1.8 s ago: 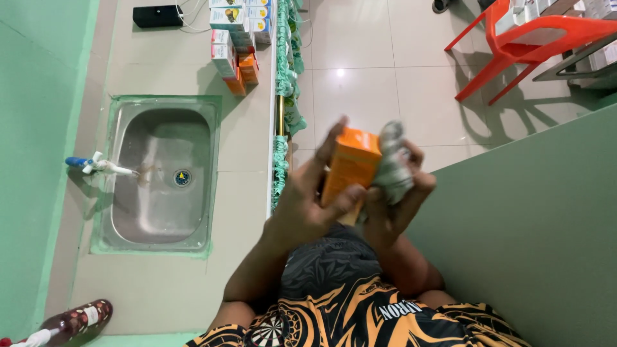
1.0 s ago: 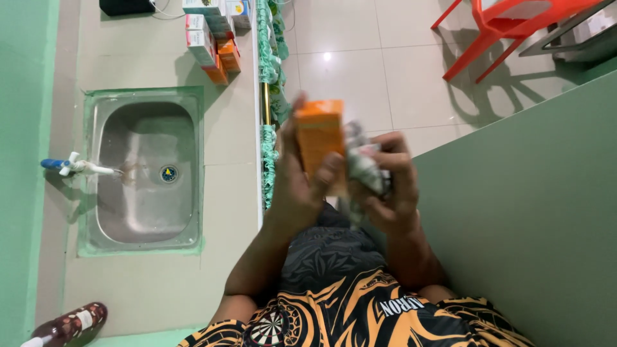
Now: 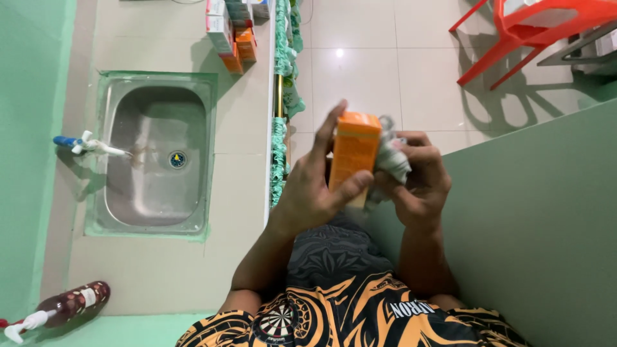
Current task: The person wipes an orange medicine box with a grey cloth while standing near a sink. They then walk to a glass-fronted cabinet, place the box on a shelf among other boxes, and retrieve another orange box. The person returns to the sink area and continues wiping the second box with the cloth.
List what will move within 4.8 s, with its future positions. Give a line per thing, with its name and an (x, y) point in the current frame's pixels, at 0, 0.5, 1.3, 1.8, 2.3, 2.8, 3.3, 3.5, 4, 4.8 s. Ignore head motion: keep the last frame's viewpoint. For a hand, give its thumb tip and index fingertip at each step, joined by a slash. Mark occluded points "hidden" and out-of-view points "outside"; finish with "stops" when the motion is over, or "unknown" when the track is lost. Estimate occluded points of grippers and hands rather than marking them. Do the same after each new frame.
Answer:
orange medicine box: (354, 157) (359, 155) (352, 147) (346, 139) (345, 140) (339, 130) (333, 94) (320, 62) outside outside
grey cloth: (389, 157) (395, 149) (389, 160) (383, 159) (385, 161) (370, 155) (363, 113) (350, 79) (336, 20) outside
left hand: (367, 174)/(340, 103) (371, 176)/(345, 102) (366, 160)/(337, 95) (337, 146)/(326, 86) (320, 137)/(326, 92) (350, 140)/(325, 84) (332, 96)/(320, 64) (326, 65)/(305, 43) outside outside
right hand: (379, 175)/(398, 154) (382, 170)/(402, 149) (379, 181)/(397, 152) (369, 181)/(389, 151) (371, 181)/(389, 154) (359, 173)/(375, 150) (352, 123)/(367, 108) (341, 88)/(353, 66) (328, 40)/(338, 11) outside

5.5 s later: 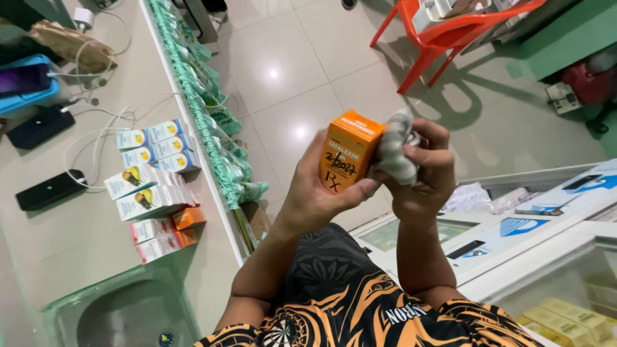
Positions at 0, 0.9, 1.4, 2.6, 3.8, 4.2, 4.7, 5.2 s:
orange medicine box: (349, 151) (297, 144) (332, 144) (327, 135) (360, 140) (346, 132) (383, 109) (511, 59)
grey cloth: (396, 147) (331, 183) (366, 149) (362, 162) (394, 149) (374, 154) (404, 141) (487, 127)
left hand: (374, 186)/(359, 132) (291, 141)/(300, 111) (337, 144)/(331, 106) (332, 148)/(326, 112) (369, 172)/(342, 113) (355, 154)/(326, 102) (383, 136)/(365, 90) (484, 85)/(483, 56)
right hand: (376, 172)/(406, 153) (330, 197)/(339, 184) (355, 154)/(369, 143) (347, 167)/(366, 142) (384, 156)/(404, 129) (361, 144)/(372, 129) (410, 134)/(423, 116) (493, 117)/(501, 113)

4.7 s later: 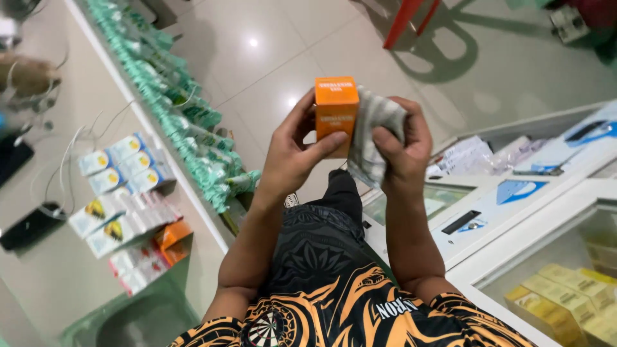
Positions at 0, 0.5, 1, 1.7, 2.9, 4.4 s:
orange medicine box: (335, 114) (486, 23) outside outside outside outside
grey cloth: (372, 137) (470, 99) outside outside (526, 121) (476, 135)
left hand: (345, 137)/(319, 85) (458, 56)/(457, 16) outside outside outside outside
right hand: (376, 130)/(390, 105) (475, 87)/(485, 79) outside outside (535, 127)/(536, 138) (481, 126)/(476, 140)

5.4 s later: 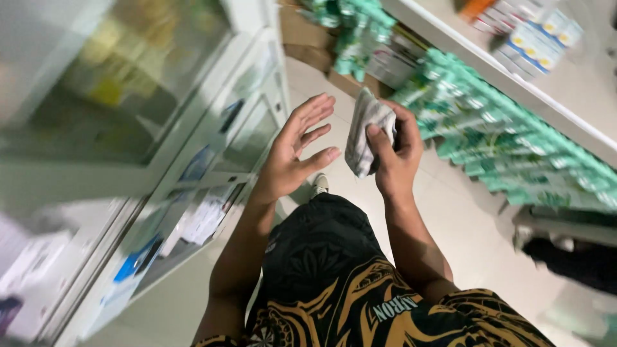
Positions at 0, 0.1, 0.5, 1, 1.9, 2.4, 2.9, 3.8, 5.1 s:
grey cloth: (367, 132) (389, 123) (455, 109) (490, 30) outside outside outside (463, 17) outside
left hand: (339, 155)/(322, 96) (363, 139)/(355, 83) (437, 88)/(438, 44) outside outside (471, 2)/outside outside outside outside
right hand: (370, 128)/(386, 104) (392, 117)/(407, 94) (461, 103)/(476, 88) (500, 22)/(508, 18) outside outside outside (465, 10)/(468, 15) outside

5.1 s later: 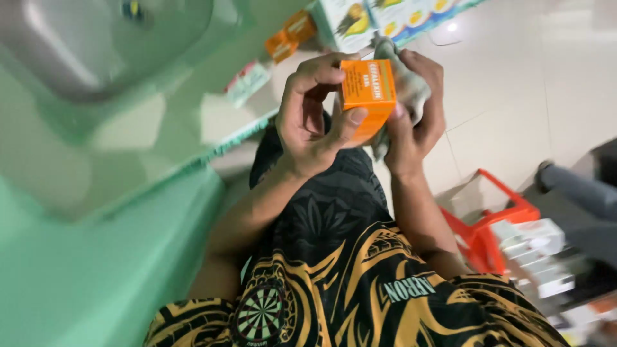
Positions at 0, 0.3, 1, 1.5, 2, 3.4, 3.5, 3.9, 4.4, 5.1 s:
grey cloth: (405, 92) (361, 159) (417, 267) (452, 316) (458, 327) outside outside outside outside outside
orange medicine box: (366, 98) (345, 152) (434, 333) outside outside outside outside outside outside outside
left hand: (357, 111)/(338, 76) (329, 119)/(325, 79) (413, 264)/(430, 208) (499, 337)/(540, 281) outside/(545, 314) outside outside outside/(546, 337) outside/(546, 318) outside/(533, 340)
right hand: (396, 105)/(403, 63) (339, 182)/(377, 151) (385, 284)/(436, 261) (418, 320)/(467, 319) (434, 322)/(474, 329) outside outside outside outside outside

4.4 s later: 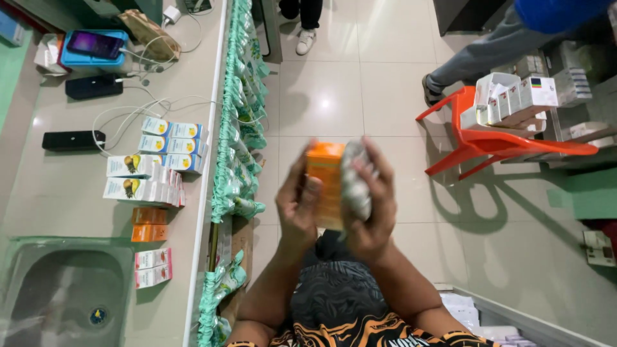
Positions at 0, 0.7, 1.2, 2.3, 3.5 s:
grey cloth: (356, 180) (401, 224) (422, 233) (371, 221) (388, 223)
orange medicine box: (326, 183) (360, 196) (382, 214) (344, 186) (361, 211)
left hand: (314, 181)/(309, 145) (345, 200)/(336, 158) (372, 215)/(358, 163) (338, 192)/(324, 146) (345, 216)/(351, 169)
right hand: (355, 228)/(357, 164) (399, 262)/(394, 205) (418, 253)/(426, 210) (356, 239)/(370, 206) (389, 244)/(391, 206)

